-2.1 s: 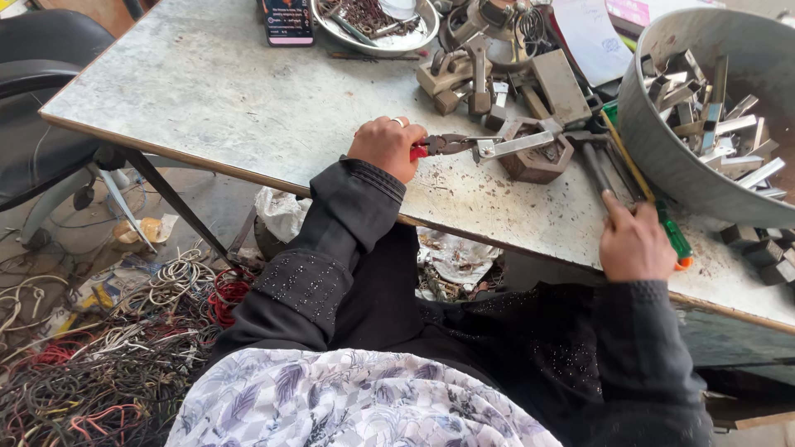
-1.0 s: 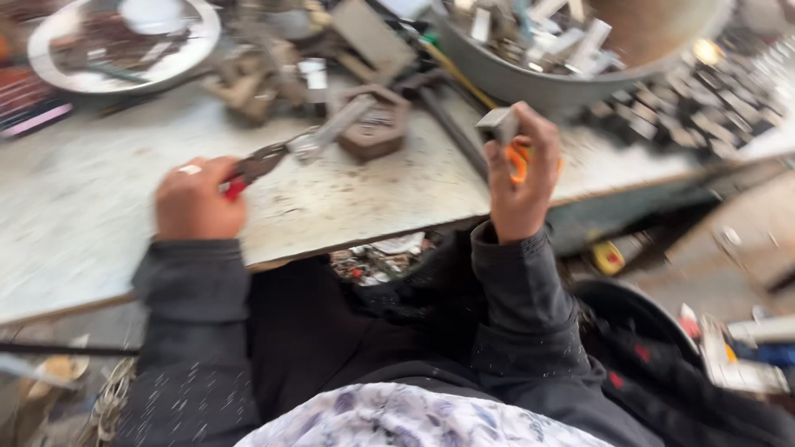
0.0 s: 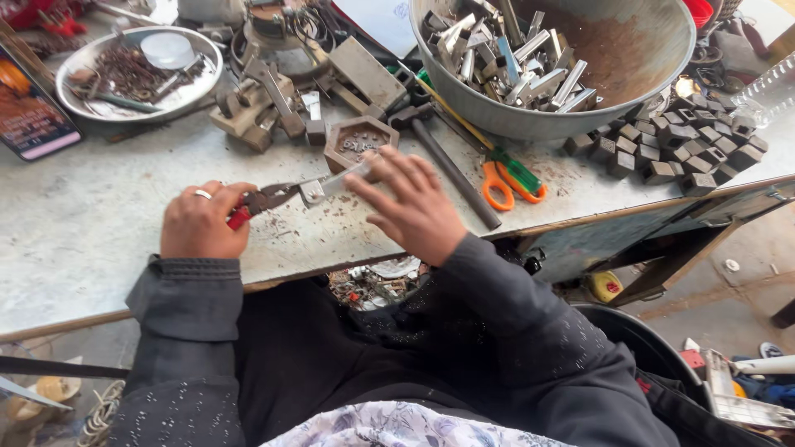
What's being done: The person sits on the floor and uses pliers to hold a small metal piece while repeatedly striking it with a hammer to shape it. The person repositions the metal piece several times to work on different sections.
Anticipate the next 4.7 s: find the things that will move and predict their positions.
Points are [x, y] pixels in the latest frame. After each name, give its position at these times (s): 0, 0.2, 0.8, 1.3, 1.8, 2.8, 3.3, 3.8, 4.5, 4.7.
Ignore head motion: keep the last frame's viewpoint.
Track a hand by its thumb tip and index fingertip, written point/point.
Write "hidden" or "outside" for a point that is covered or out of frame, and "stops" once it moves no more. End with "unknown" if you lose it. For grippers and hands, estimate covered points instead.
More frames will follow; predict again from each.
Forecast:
flat metal strip: [337, 183] [332, 191] [363, 181] hidden hidden hidden hidden hidden hidden hidden
bent metal strip with block end: [281, 103] [281, 103] [281, 103] [281, 103] [269, 109] [359, 184] [348, 186] [342, 186] [335, 191] [329, 196]
left hand: [243, 216]/[250, 187] [245, 219]/[250, 177] [241, 214]/[217, 156] [239, 215]/[208, 159] [241, 218]/[209, 161] [248, 213]/[211, 161] [250, 208]/[209, 160] [260, 208]/[198, 158] [259, 210]/[188, 156] [257, 208]/[183, 157]
right hand: [371, 215]/[350, 174] [372, 192]/[346, 169] [410, 182]/[392, 170] [366, 130]/[356, 94] [282, 148]/[272, 136] [400, 190]/[388, 176] [389, 196]/[380, 181] [380, 199]/[374, 184] [370, 208]/[368, 190] [364, 217]/[363, 198]

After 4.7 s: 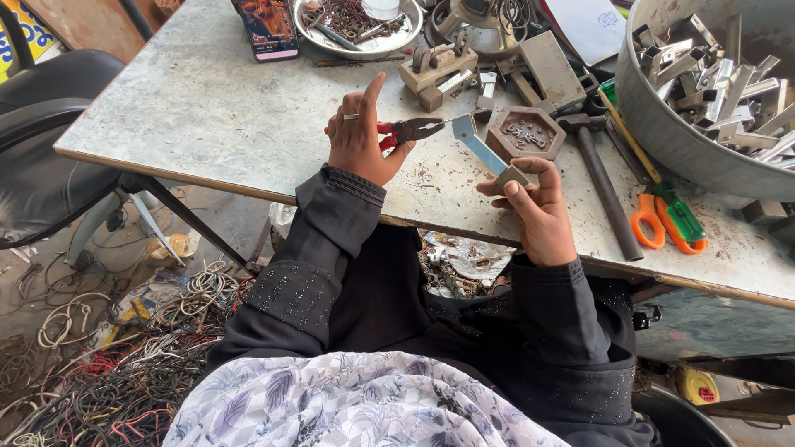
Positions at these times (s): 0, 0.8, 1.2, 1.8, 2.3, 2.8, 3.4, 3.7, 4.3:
left hand: [411, 146]/[380, 76] [425, 151]/[404, 125] [413, 161]/[404, 123] [418, 149]/[402, 122] [415, 151]/[397, 129] [401, 146]/[388, 138] stops
right hand: [511, 183]/[515, 166] [486, 199]/[503, 166] [496, 187]/[507, 171] [481, 200]/[500, 179] [485, 196]/[500, 172] [484, 198]/[500, 172] [567, 182]/[580, 159] [614, 180]/[630, 167] [598, 201]/[621, 181]

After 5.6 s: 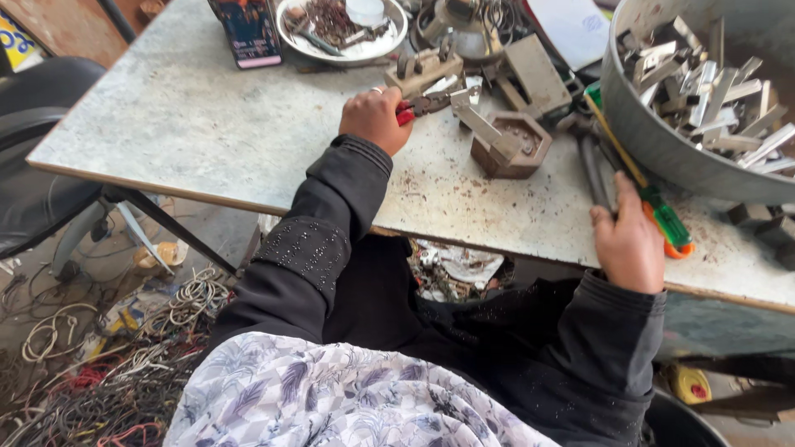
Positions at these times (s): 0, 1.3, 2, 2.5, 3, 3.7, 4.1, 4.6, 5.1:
claw hammer: [595, 180] [548, 177] [543, 183] [543, 182] [546, 181] [534, 182] stops
bent metal strip with block end: [484, 128] [485, 125] [486, 123] [487, 121] [489, 119] [481, 110] stops
left hand: [409, 115]/[396, 106] [410, 126]/[397, 120] [413, 130]/[399, 120] [425, 132]/[395, 120] [415, 132]/[402, 111] stops
right hand: [595, 205]/[623, 169] [539, 223]/[555, 177] [531, 239]/[553, 191] [535, 234]/[553, 189] [535, 234]/[555, 188] [534, 235]/[544, 193] stops

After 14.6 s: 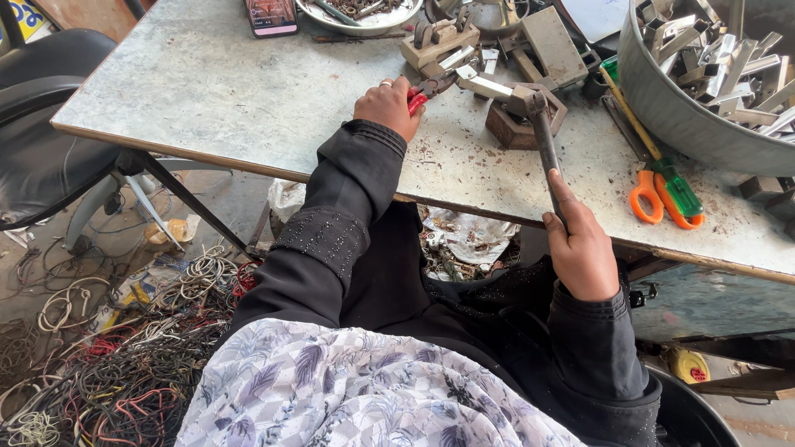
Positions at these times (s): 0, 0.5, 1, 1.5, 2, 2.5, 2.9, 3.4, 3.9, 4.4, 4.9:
claw hammer: [549, 160] [549, 161] [611, 127] [557, 142] [652, 158] [592, 183] [588, 197] [595, 194] stops
left hand: [422, 111]/[403, 93] [421, 111]/[403, 93] [410, 102]/[399, 88] [403, 95]/[403, 88] [404, 99]/[403, 90] [402, 104]/[400, 92] stops
right hand: [547, 217]/[556, 172] [546, 218]/[557, 175] [599, 205]/[634, 152] [568, 191]/[578, 136] [570, 194]/[583, 150] [582, 232]/[590, 196] [583, 247]/[593, 211] [586, 244]/[597, 207] stops

